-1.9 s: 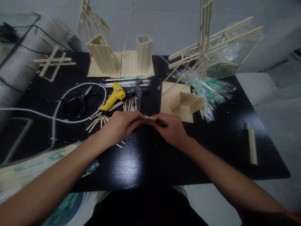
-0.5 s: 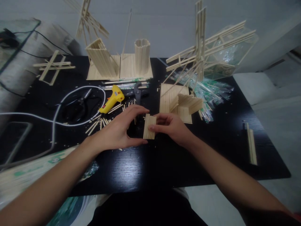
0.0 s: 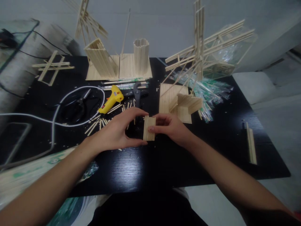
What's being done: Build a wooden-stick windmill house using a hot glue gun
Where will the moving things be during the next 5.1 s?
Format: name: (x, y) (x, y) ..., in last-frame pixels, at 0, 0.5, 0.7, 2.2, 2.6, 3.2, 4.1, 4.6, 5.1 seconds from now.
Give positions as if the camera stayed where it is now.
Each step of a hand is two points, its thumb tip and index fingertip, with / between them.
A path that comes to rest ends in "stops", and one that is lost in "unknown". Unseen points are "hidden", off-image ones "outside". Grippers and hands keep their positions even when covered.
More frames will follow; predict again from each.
small panel of glued wooden sticks: (149, 129) (150, 127) (152, 121) (156, 115) (156, 115) (154, 117) (151, 123) (152, 122) (152, 118)
yellow hot glue gun: (114, 97) (114, 97) (114, 97) hidden (123, 109) (123, 108) (119, 102) (106, 92) (113, 98)
left hand: (145, 141)/(147, 116) (145, 149)/(149, 112) (125, 105)/(124, 93) unknown
right hand: (148, 131)/(147, 123) (149, 129)/(148, 122) (151, 122)/(149, 119) (154, 116)/(155, 112) (154, 116)/(154, 113) (152, 118)/(151, 114) (150, 125)/(148, 119) (150, 124)/(149, 119) (151, 120)/(151, 117)

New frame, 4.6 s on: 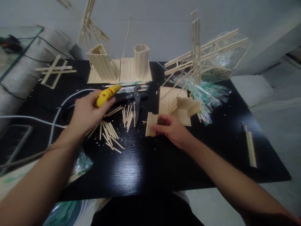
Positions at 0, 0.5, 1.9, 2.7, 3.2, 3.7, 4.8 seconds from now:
yellow hot glue gun: (107, 95) (114, 101) stops
short wooden stick: hidden hidden hidden hidden (128, 115) (142, 123) (143, 123)
left hand: (113, 101)/(108, 100) (113, 109)/(112, 101) (121, 122)/(125, 118) (126, 120)/(124, 124) (125, 114)/(126, 115) (142, 115)/(141, 113) (146, 118)/(145, 115)

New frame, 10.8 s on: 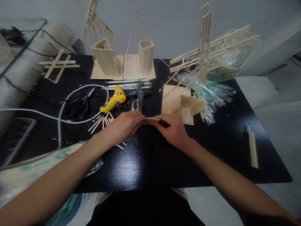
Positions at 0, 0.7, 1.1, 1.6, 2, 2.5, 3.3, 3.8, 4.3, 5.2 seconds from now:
small panel of glued wooden sticks: (153, 119) (154, 121) (154, 124) (153, 126) (153, 127) (154, 124) (156, 118) (156, 116) (156, 120) (152, 128)
short wooden stick: (147, 119) (149, 121) (148, 123) (148, 126) (148, 126) (148, 124) hidden hidden hidden hidden
left hand: (145, 122)/(147, 124) (144, 116)/(145, 115) (149, 142)/(154, 110) (149, 138)/(152, 114) (148, 138)/(152, 115) (148, 142)/(153, 111) (148, 128)/(144, 127) (147, 124)/(144, 126) (138, 106)/(138, 115) (135, 99)/(134, 107)
right hand: (150, 123)/(150, 121) (151, 123)/(153, 120) (153, 124)/(156, 116) (151, 126)/(155, 117) (151, 126)/(154, 118) (152, 124)/(156, 116) (156, 119)/(161, 115) (156, 118)/(162, 114) (155, 120)/(159, 115) (149, 130)/(152, 124)

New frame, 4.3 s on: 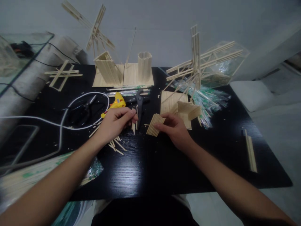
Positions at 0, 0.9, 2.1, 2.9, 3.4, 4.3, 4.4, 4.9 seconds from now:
small panel of glued wooden sticks: (155, 125) (151, 133) (150, 137) (155, 126) (156, 125) stops
yellow hot glue gun: (118, 102) (118, 102) (118, 102) (118, 102) (118, 102) (114, 102) (116, 104) (122, 115)
left hand: (138, 112)/(137, 121) (135, 106)/(133, 114) (143, 118)/(142, 123) (126, 105)/(121, 102) (113, 105)/(116, 99) (119, 108)/(119, 108) (120, 111)/(120, 113) (122, 116)/(121, 128)
right hand: (154, 125)/(158, 120) (148, 135)/(151, 129) (146, 139)/(146, 135) (152, 125)/(154, 125) (154, 124)/(154, 122) (154, 121)/(155, 122) (154, 121)/(155, 122) (153, 124)/(154, 122)

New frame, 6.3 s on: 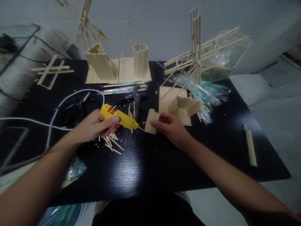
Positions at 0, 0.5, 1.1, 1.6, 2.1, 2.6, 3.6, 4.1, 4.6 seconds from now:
small panel of glued wooden sticks: (151, 122) (151, 123) (149, 127) (148, 129) (146, 133) (149, 127) (150, 125) (148, 127) (148, 127)
yellow hot glue gun: (119, 117) (119, 117) (118, 114) (116, 111) (113, 106) (112, 103) (113, 99) stops
short wooden stick: hidden hidden hidden hidden hidden hidden (131, 124) (140, 128) (141, 128)
left hand: (120, 118)/(111, 133) (120, 117)/(110, 132) (119, 115)/(110, 131) (117, 113)/(110, 129) (116, 109)/(114, 120) (112, 112)/(111, 102) (134, 133)/(132, 116) (140, 143)/(141, 115) (140, 143)/(143, 115)
right hand: (151, 122)/(151, 119) (150, 124)/(150, 120) (148, 129)/(149, 125) (147, 131)/(147, 127) (146, 136)/(147, 130) (148, 129)/(149, 126) (149, 126)/(149, 123) (147, 128)/(148, 124) (147, 130)/(147, 125)

